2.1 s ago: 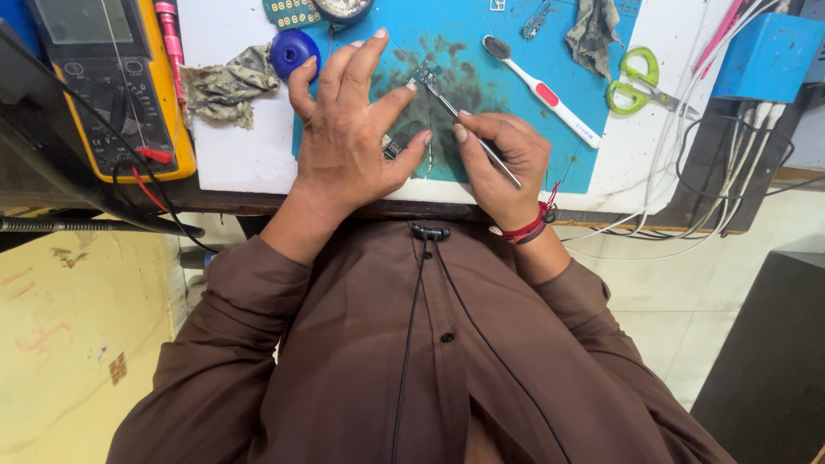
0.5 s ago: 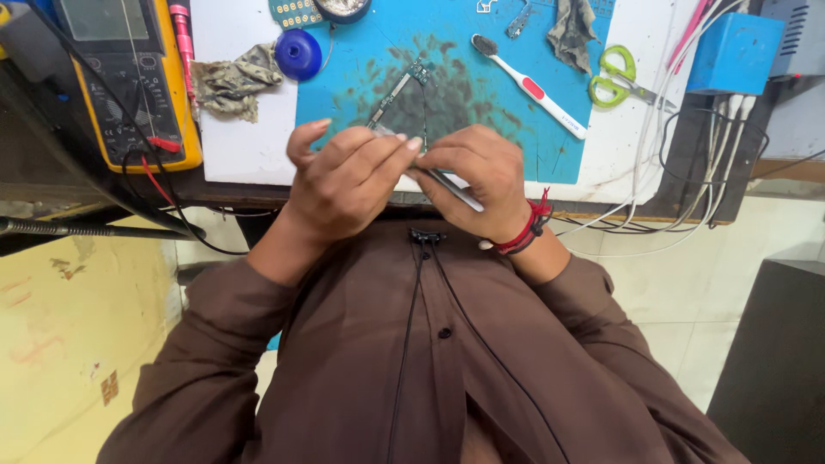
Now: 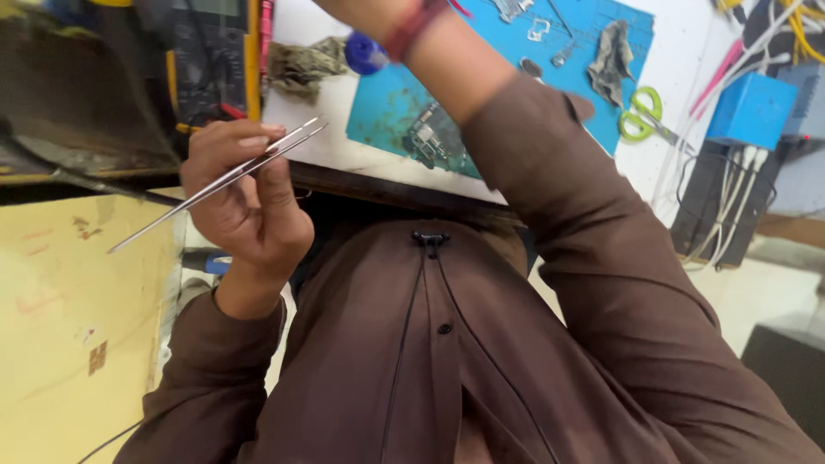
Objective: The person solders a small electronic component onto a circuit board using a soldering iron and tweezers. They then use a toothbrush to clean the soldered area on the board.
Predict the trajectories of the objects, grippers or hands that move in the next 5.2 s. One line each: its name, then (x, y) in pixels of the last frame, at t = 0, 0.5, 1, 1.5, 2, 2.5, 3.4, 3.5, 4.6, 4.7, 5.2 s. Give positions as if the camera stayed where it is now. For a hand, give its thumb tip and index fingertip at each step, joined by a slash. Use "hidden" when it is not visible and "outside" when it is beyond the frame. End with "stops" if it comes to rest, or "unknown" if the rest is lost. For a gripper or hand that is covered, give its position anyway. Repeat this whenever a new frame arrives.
metal tweezers: (219, 184) (177, 176) (397, 110) (399, 111) (397, 110) stops
gray soldering iron: hidden hidden (516, 164) (498, 168) (491, 164) stops
left hand: (279, 154)/(254, 143) (238, 161)/(202, 141) (425, 105)/(418, 100) (427, 107)/(421, 101) (425, 106)/(419, 101) (424, 106)/(418, 103) (423, 107)/(417, 104) (424, 106)/(416, 103) (424, 102)/(418, 97) stops

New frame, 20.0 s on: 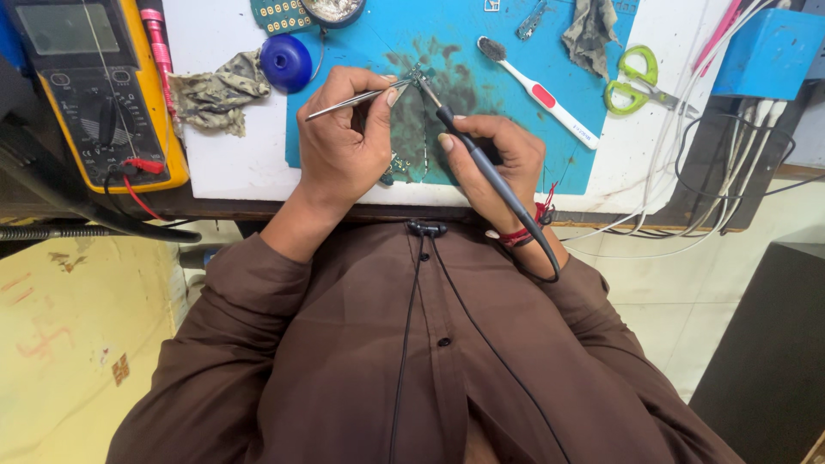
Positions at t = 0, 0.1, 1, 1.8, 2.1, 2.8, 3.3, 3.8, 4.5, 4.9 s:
right hand: (446, 137)/(459, 121) (447, 136)/(460, 120) (457, 137)/(471, 132) stops

